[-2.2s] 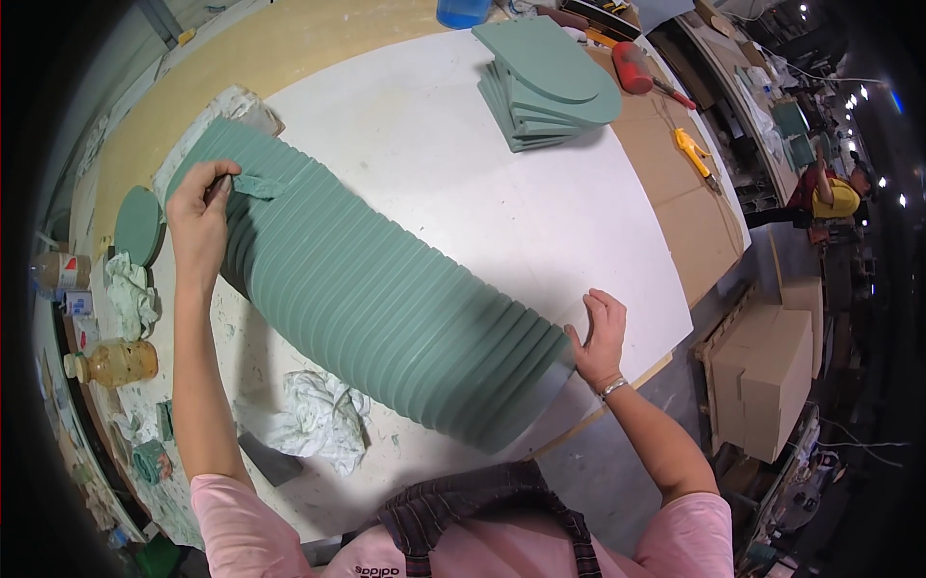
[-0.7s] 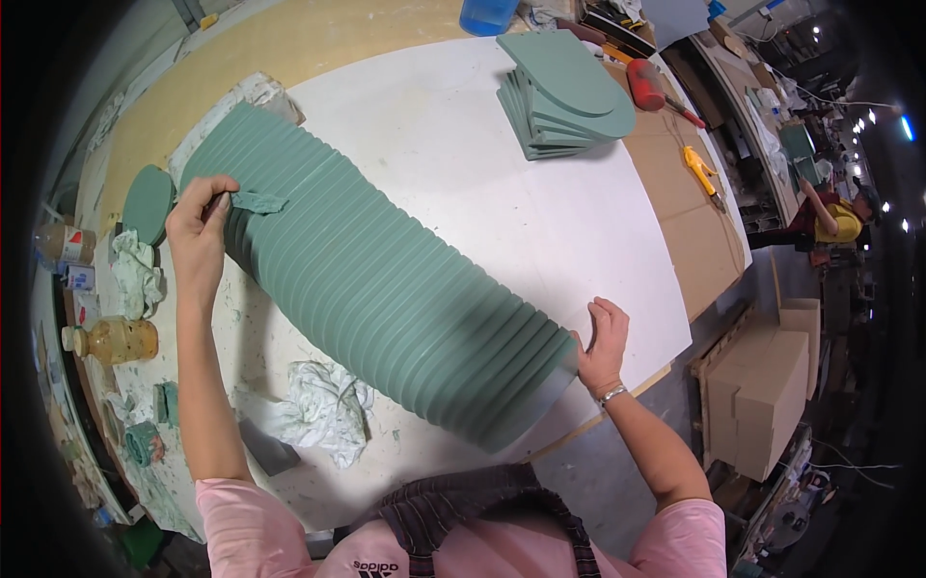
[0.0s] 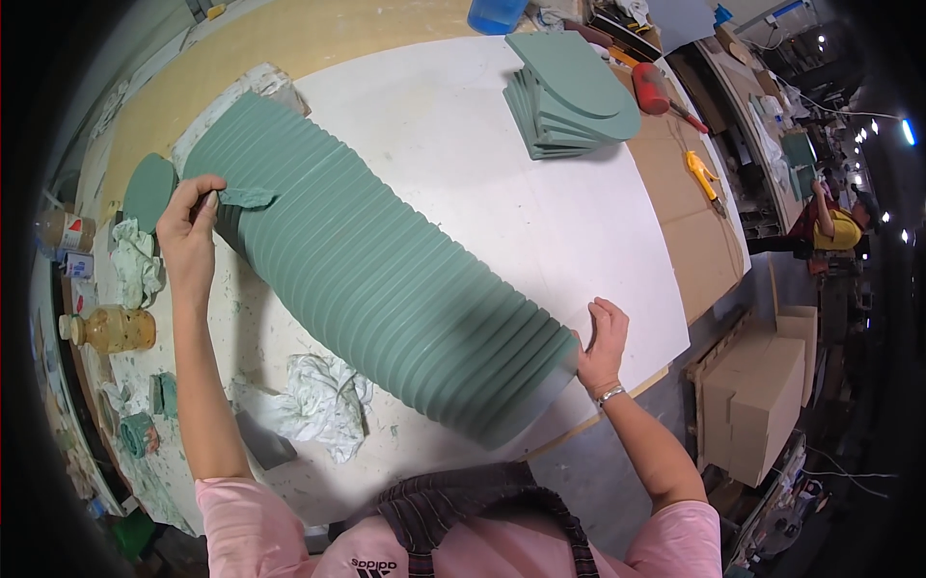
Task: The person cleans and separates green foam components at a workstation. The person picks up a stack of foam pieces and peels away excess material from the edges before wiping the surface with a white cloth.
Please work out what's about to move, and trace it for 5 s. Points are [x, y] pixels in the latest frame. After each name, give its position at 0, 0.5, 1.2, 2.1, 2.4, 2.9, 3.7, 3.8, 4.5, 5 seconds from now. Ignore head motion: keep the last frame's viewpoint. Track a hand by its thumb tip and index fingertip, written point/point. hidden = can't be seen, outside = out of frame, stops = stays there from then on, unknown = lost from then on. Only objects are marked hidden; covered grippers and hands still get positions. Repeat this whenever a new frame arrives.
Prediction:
scraper tool wrapped in green cloth: [239, 197] [264, 180] [308, 148] [275, 236] [255, 265] [292, 307] [325, 273] [325, 266] [375, 303] [345, 311]
left hand: [215, 196]/[220, 187] [240, 177]/[245, 168] [281, 140]/[287, 132] [245, 228]/[252, 217] [228, 263]/[233, 256] [267, 300]/[266, 297] [301, 265]/[298, 265] [300, 263]/[298, 262] [347, 297]/[343, 296] [314, 311]/[310, 310]

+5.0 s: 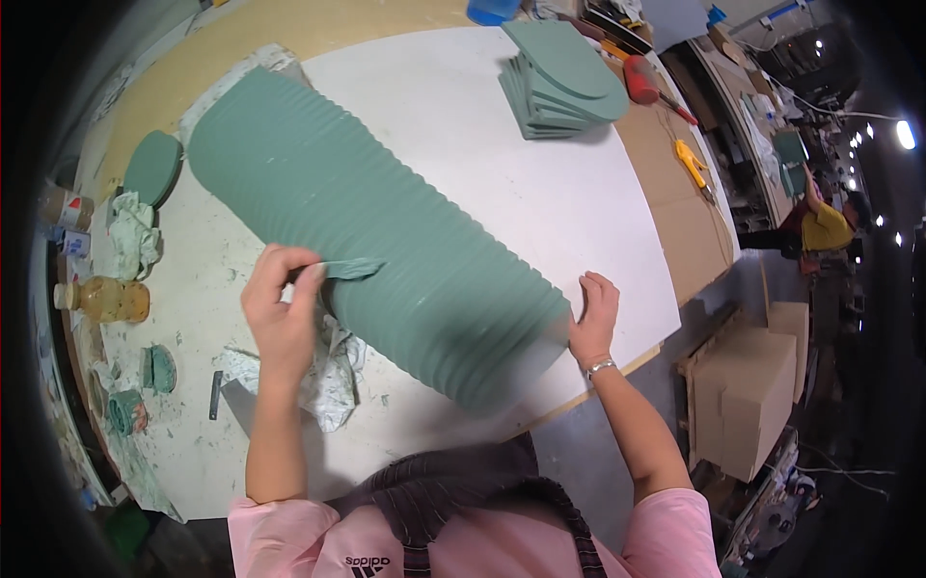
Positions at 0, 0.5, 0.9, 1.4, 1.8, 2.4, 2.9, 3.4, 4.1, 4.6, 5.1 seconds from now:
scraper tool wrapped in green cloth: [342, 269] [217, 225] [209, 173] [225, 128] [225, 126] [230, 124] [230, 124] [229, 101] [250, 80] [235, 98] [220, 125]
left hand: [311, 268]/[307, 266] [197, 228]/[198, 229] [189, 174]/[189, 176] [207, 127]/[205, 127] [209, 127]/[207, 127] [208, 122]/[206, 123] [210, 121]/[209, 122] [212, 99]/[209, 100] [234, 76]/[232, 79] [217, 95]/[215, 100] [203, 119]/[200, 125]

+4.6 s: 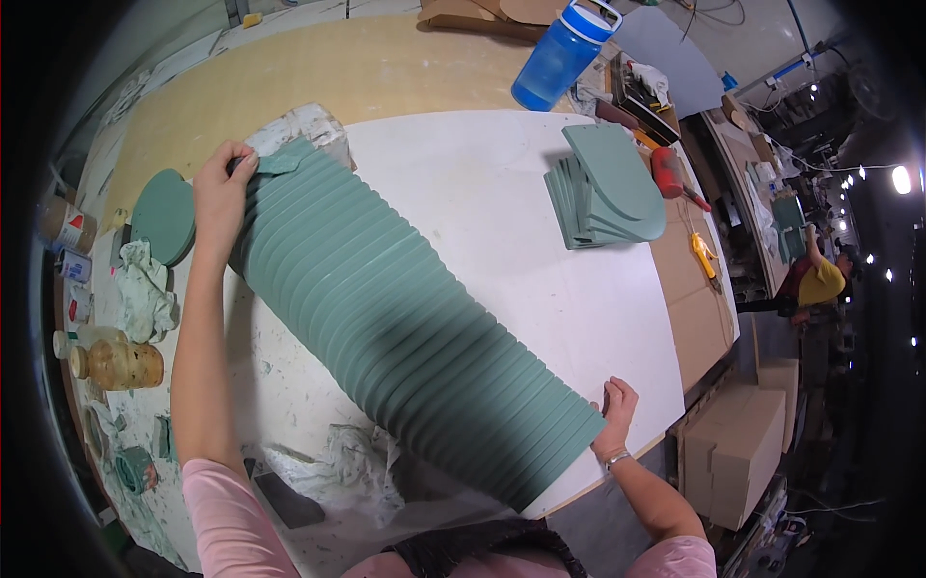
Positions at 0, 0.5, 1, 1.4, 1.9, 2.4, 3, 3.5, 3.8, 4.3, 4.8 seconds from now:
scraper tool wrapped in green cloth: [271, 165] [254, 197] [305, 156] [321, 171] [331, 173] [335, 192] [266, 290] [273, 319] [285, 321] [283, 320] [316, 299]
left hand: [250, 157]/[247, 161] [233, 186]/[229, 192] [288, 143]/[281, 147] [308, 156]/[302, 159] [315, 156]/[307, 158] [318, 179]/[312, 179] [240, 281]/[238, 283] [246, 312]/[244, 314] [259, 314]/[256, 316] [259, 314]/[256, 315] [292, 289]/[287, 291]

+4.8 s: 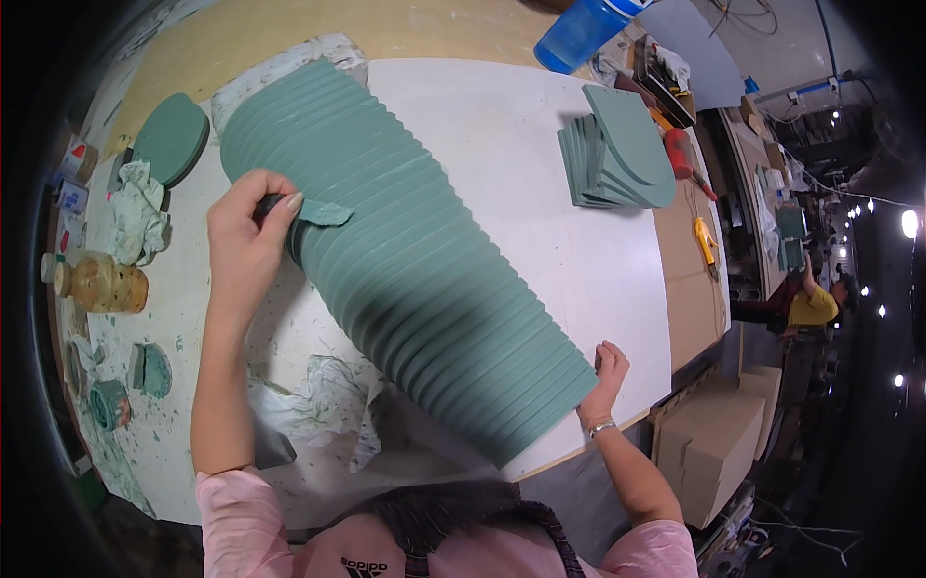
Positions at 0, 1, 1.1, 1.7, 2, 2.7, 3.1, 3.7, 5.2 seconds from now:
scraper tool wrapped in green cloth: [314, 212] [247, 230] [252, 260] [266, 278] [252, 259] [207, 198] [209, 167] [211, 162] [225, 133]
left hand: [291, 199]/[285, 201] [233, 232]/[236, 223] [244, 269]/[245, 254] [253, 286]/[249, 278] [237, 270]/[232, 261] [193, 209]/[190, 202] [194, 178]/[191, 171] [199, 170]/[196, 164] [208, 141]/[206, 134]

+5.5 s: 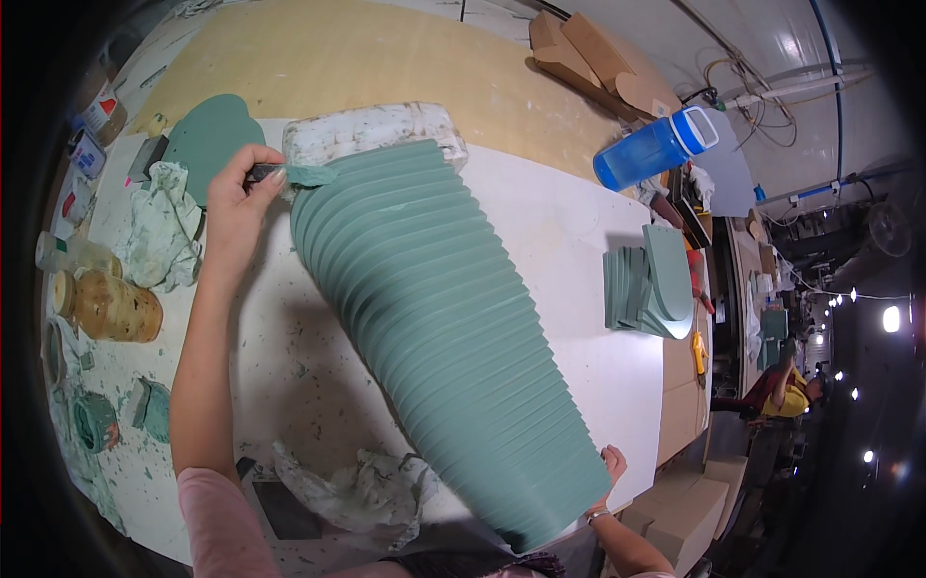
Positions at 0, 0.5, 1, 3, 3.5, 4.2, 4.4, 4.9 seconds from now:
scraper tool wrapped in green cloth: [299, 175] [312, 172] [331, 160] [270, 198] [264, 190] [299, 188] [283, 199] [269, 219]
left hand: [284, 177]/[283, 170] [294, 171]/[293, 163] [312, 158]/[309, 152] [259, 199]/[260, 192] [247, 191]/[245, 188] [268, 179]/[273, 173] [251, 194]/[254, 189] [243, 211]/[240, 209]

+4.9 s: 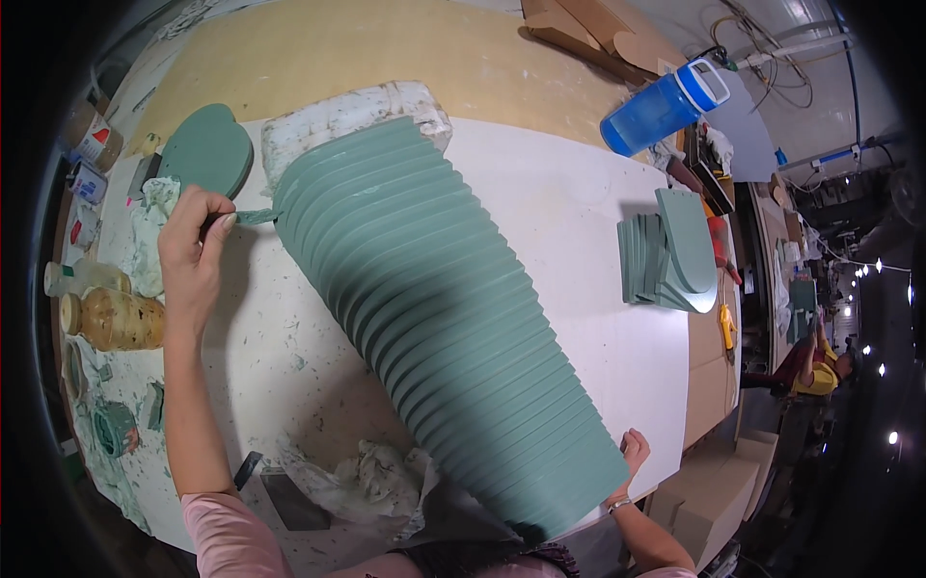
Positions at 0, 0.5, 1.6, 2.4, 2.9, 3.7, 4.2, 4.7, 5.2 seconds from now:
scraper tool wrapped in green cloth: [249, 218] [248, 211] [344, 150] [329, 179] [232, 443] [314, 562] [322, 566] [337, 574] outside
left hand: [223, 214]/[219, 213] [227, 207]/[224, 206] [320, 149]/[322, 143] [296, 188]/[287, 197] [219, 465]/[225, 462] outside/[304, 573] outside/[317, 577] outside outside
right hand: [615, 450]/[628, 432] [616, 449]/[628, 432] [610, 454]/[625, 434] [607, 451]/[623, 434] [606, 443]/[624, 426] outside outside outside outside

